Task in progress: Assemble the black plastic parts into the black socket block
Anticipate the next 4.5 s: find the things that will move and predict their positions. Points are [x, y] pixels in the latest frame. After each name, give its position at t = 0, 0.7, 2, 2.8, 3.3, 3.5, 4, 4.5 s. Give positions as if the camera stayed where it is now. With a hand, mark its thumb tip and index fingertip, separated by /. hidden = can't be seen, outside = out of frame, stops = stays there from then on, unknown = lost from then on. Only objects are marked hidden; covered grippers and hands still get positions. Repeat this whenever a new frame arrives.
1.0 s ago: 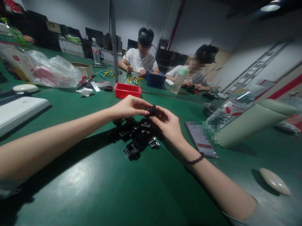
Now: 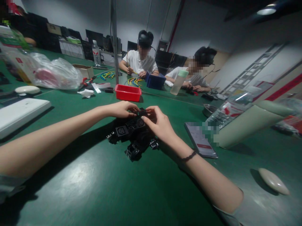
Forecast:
small black plastic part: hidden [149, 117] [148, 103] [149, 116] hidden hidden hidden hidden
left hand: [135, 115]/[140, 113] [146, 115]/[146, 114] [151, 112]/[152, 101] [142, 115]/[145, 108] [141, 114]/[144, 106] [140, 115]/[144, 106] [138, 113]/[141, 110] [139, 113]/[141, 110]
right hand: [142, 117]/[143, 111] [156, 115]/[153, 108] [148, 107]/[149, 101] [154, 115]/[153, 112] [150, 114]/[145, 113] [150, 115]/[148, 113] [151, 111]/[152, 109] [153, 109]/[155, 106]

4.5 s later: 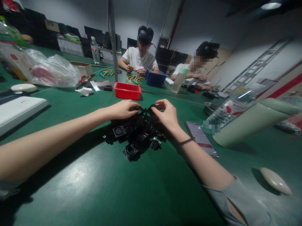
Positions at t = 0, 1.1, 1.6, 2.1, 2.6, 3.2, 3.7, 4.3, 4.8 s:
pile of black plastic parts: [136, 134] [136, 134] [136, 134] [136, 134] [139, 133] [134, 129] [133, 130] [127, 147] [113, 178]
small black plastic part: [141, 110] [143, 103] [142, 108] hidden hidden hidden hidden hidden hidden
left hand: [138, 111]/[141, 108] [144, 106]/[143, 102] [141, 101]/[140, 103] [141, 111]/[143, 109] [141, 158]/[150, 120] [129, 138]/[139, 119] [125, 134]/[137, 122] [129, 134]/[139, 132] [127, 130]/[139, 122]
right hand: [152, 107]/[155, 104] [145, 105]/[143, 100] [147, 107]/[145, 103] [150, 113]/[147, 111] [153, 114]/[148, 116] [147, 114]/[143, 113] [150, 112]/[147, 110] [156, 121]/[154, 117] [152, 128]/[149, 124]

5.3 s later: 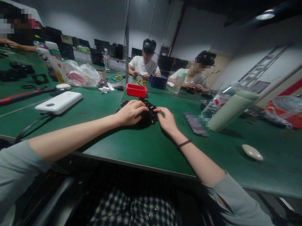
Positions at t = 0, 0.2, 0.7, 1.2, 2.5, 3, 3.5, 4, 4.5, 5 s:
black socket block: hidden hidden [150, 109] [148, 110] [146, 108] stops
left hand: [140, 115]/[148, 111] [140, 115]/[147, 112] [141, 115]/[147, 111] [139, 112]/[145, 106] [142, 111]/[145, 103] [141, 109]/[145, 100] [142, 109]/[145, 101] stops
right hand: [158, 114]/[152, 112] [160, 114]/[154, 111] [157, 114]/[153, 112] [153, 116]/[151, 114] [146, 120]/[143, 121] [148, 118]/[145, 119] [150, 117]/[146, 116] [151, 115]/[147, 116] [151, 114]/[147, 114] [149, 114]/[149, 104]

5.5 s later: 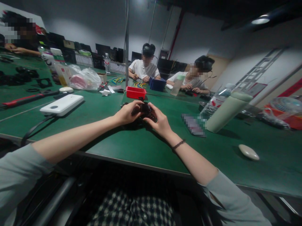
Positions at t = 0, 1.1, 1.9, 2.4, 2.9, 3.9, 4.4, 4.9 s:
left hand: [141, 113]/[142, 104] [142, 114]/[143, 107] [142, 114]/[142, 107] [143, 115]/[141, 109] [144, 115]/[142, 108] [145, 117]/[143, 108] [143, 115]/[142, 108] [143, 115]/[142, 107]

